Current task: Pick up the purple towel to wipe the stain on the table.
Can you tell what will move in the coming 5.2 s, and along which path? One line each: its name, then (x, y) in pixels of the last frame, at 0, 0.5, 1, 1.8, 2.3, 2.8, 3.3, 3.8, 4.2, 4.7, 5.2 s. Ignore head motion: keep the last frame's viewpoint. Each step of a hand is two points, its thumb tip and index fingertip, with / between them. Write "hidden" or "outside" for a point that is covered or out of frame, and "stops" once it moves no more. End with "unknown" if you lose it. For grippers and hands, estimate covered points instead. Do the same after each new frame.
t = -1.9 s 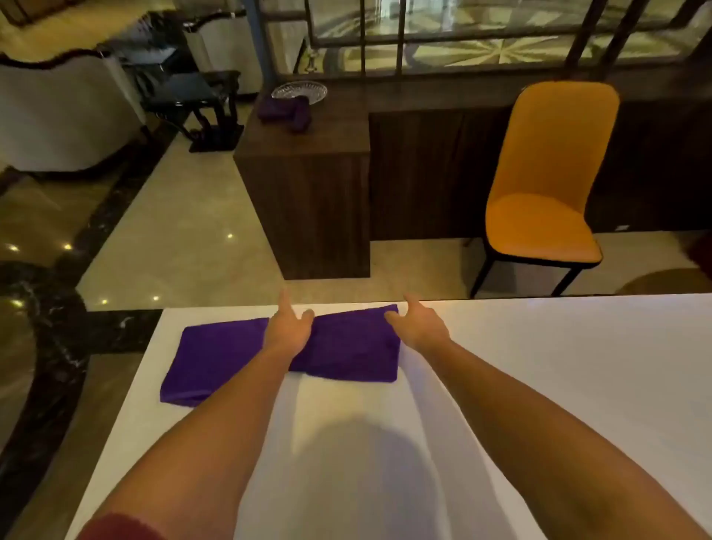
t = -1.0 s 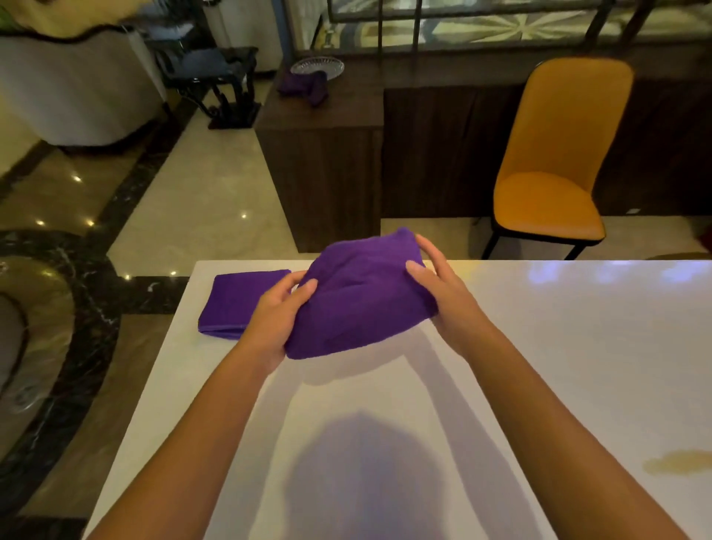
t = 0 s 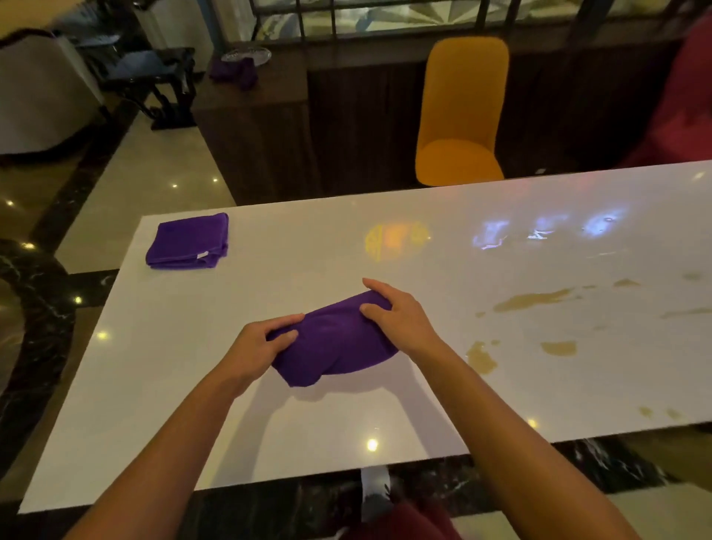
purple towel: (334, 338) (397, 374) (415, 286) (430, 250) (440, 260) (494, 254) (494, 226) (600, 220) (528, 229) (604, 224) (627, 234)
left hand: (295, 332)/(304, 315) (348, 373)/(362, 337) (387, 305)/(378, 279) (402, 315)/(353, 308) (418, 290)/(388, 282) (410, 293)/(387, 287) (464, 261)/(443, 256) (484, 260)/(446, 257) (484, 245)/(446, 247) (510, 245)/(473, 245) (509, 244)/(470, 249)
right hand: (365, 304)/(363, 278) (451, 341)/(431, 301) (437, 255)/(422, 244) (414, 265)/(404, 247) (420, 277)/(410, 258) (483, 270)/(465, 256) (479, 238)/(467, 223) (579, 229)/(569, 214) (519, 244)/(503, 229) (591, 238)/(572, 223) (615, 250)/(596, 235)

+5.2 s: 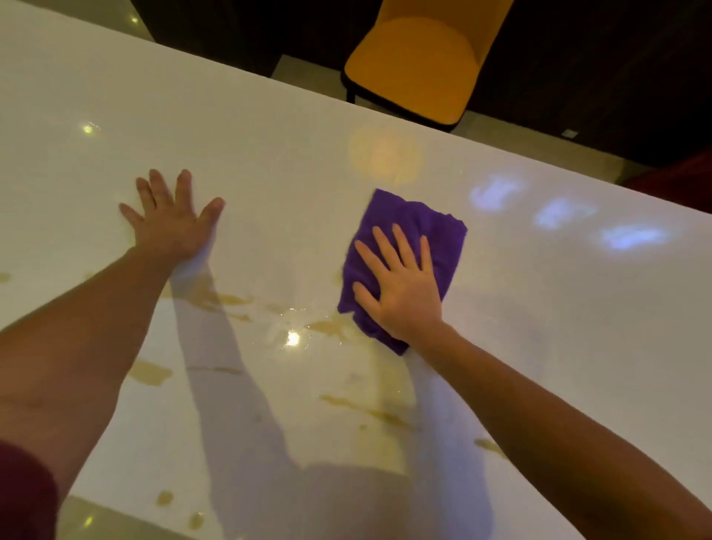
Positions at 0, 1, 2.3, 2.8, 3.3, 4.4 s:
purple towel: (403, 265) (504, 295) (597, 388) (543, 401) (376, 350) (182, 288)
left hand: (215, 200)/(179, 182) (397, 233)/(355, 199) (484, 276)/(455, 234) (334, 374)/(294, 337) (268, 469)/(195, 444) (99, 441)/(14, 422)
right hand: (357, 280)/(364, 245) (457, 306)/(465, 272) (577, 407)/(565, 361) (514, 407)/(503, 355) (343, 356)/(357, 307) (133, 296)/(164, 249)

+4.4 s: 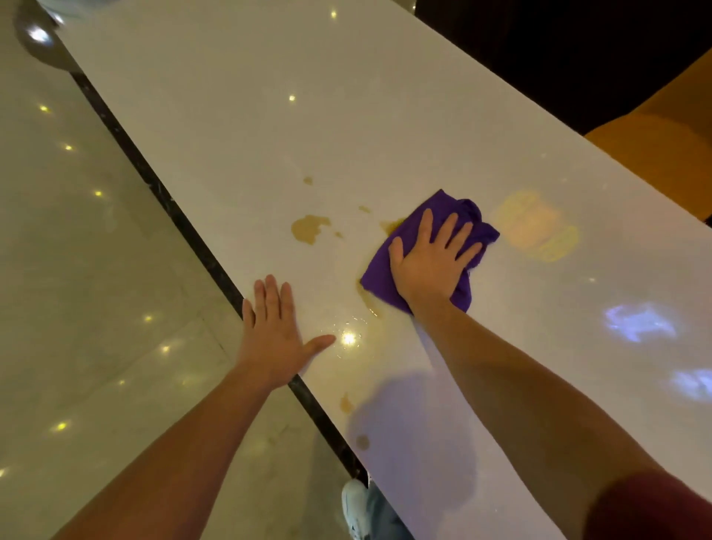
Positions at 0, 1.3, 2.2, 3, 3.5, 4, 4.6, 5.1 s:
purple towel: (429, 254) (305, 112) (302, 145) (314, 219) (356, 339) (358, 347) (535, 349) outside
left hand: (329, 332)/(279, 283) (224, 160)/(206, 142) (213, 149)/(206, 147) (243, 190)/(233, 187) (279, 246)/(267, 234) (291, 258)/(268, 239) (380, 342)/(355, 305) (433, 357)/(401, 331)
right hand: (398, 240)/(431, 217) (273, 113)/(270, 98) (274, 144)/(277, 137) (276, 194)/(306, 174) (312, 344)/(344, 300) (318, 348)/(346, 305) (493, 336)/(520, 303) outside/(555, 516)

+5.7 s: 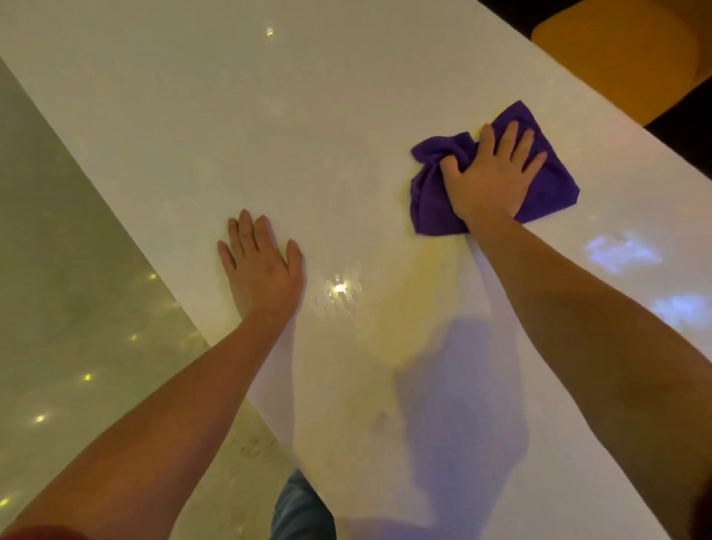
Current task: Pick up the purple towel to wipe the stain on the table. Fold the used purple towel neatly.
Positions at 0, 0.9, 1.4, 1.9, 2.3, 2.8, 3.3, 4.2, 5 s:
purple towel: (492, 176) (391, 305) (353, 355) (50, 165) (63, 75) outside outside outside outside
left hand: (286, 245)/(257, 222) (279, 242)/(259, 224) (227, 251)/(240, 256) outside/(67, 156) outside outside outside outside outside
right hand: (449, 155)/(490, 133) (348, 300)/(364, 270) (356, 314)/(351, 300) outside (87, 45)/(122, 18) outside outside outside outside

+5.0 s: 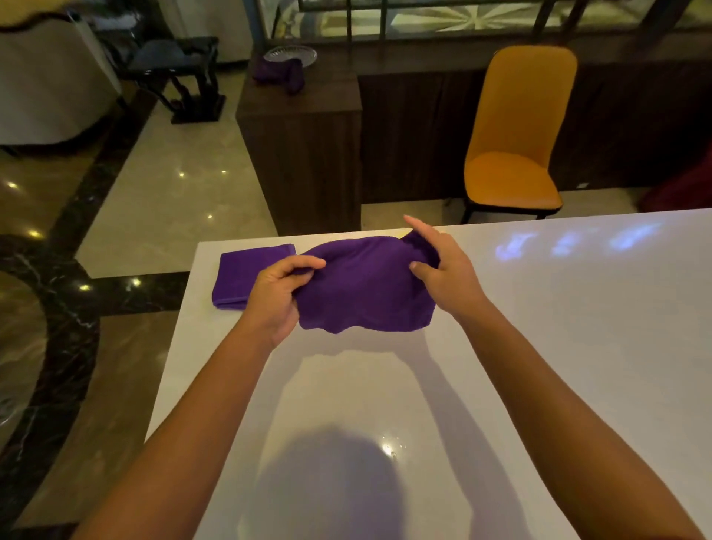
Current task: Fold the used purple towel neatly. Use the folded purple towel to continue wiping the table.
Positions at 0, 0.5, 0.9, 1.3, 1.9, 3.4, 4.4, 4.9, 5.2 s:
purple towel: (364, 284) (367, 269) (356, 274) (357, 272) (350, 270) stops
purple towel with white tag: (249, 276) (249, 276) (249, 276) (249, 276) (256, 279) (398, 374) (438, 423) (404, 332) (513, 460)
left hand: (309, 277)/(323, 264) (335, 248)/(347, 236) (344, 270)/(328, 238) (345, 260)/(334, 239) (265, 246)/(252, 230) (372, 378)/(371, 354) (340, 484)/(307, 483) (361, 502)/(343, 495) (408, 508)/(386, 506)
right hand: (414, 262)/(407, 223) (407, 251)/(411, 224) (379, 267)/(387, 237) (365, 258)/(377, 234) (321, 250)/(331, 227) (420, 347)/(422, 318) (427, 458)/(404, 418) (390, 353)/(384, 319) (528, 508)/(487, 463)

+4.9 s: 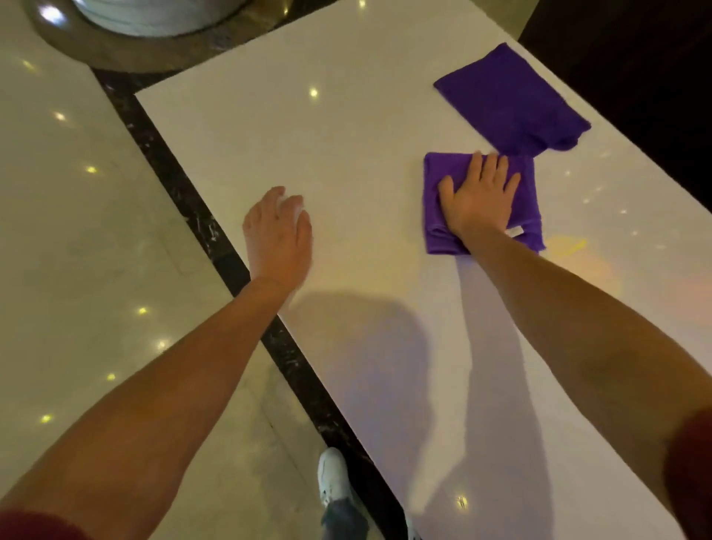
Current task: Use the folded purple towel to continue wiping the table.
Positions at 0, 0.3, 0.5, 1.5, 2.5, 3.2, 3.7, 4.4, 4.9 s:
purple towel with white tag: (482, 204) (439, 391) (497, 402) (627, 370) outside outside outside outside outside
left hand: (299, 213)/(296, 200) (319, 249)/(309, 238) (361, 307)/(336, 283) (494, 405)/(456, 364) (579, 531)/(542, 483) outside outside outside (668, 489)/(636, 438)
right hand: (451, 179)/(483, 160) (391, 382)/(407, 329) (450, 390)/(463, 338) (582, 331)/(613, 302) outside outside outside outside outside

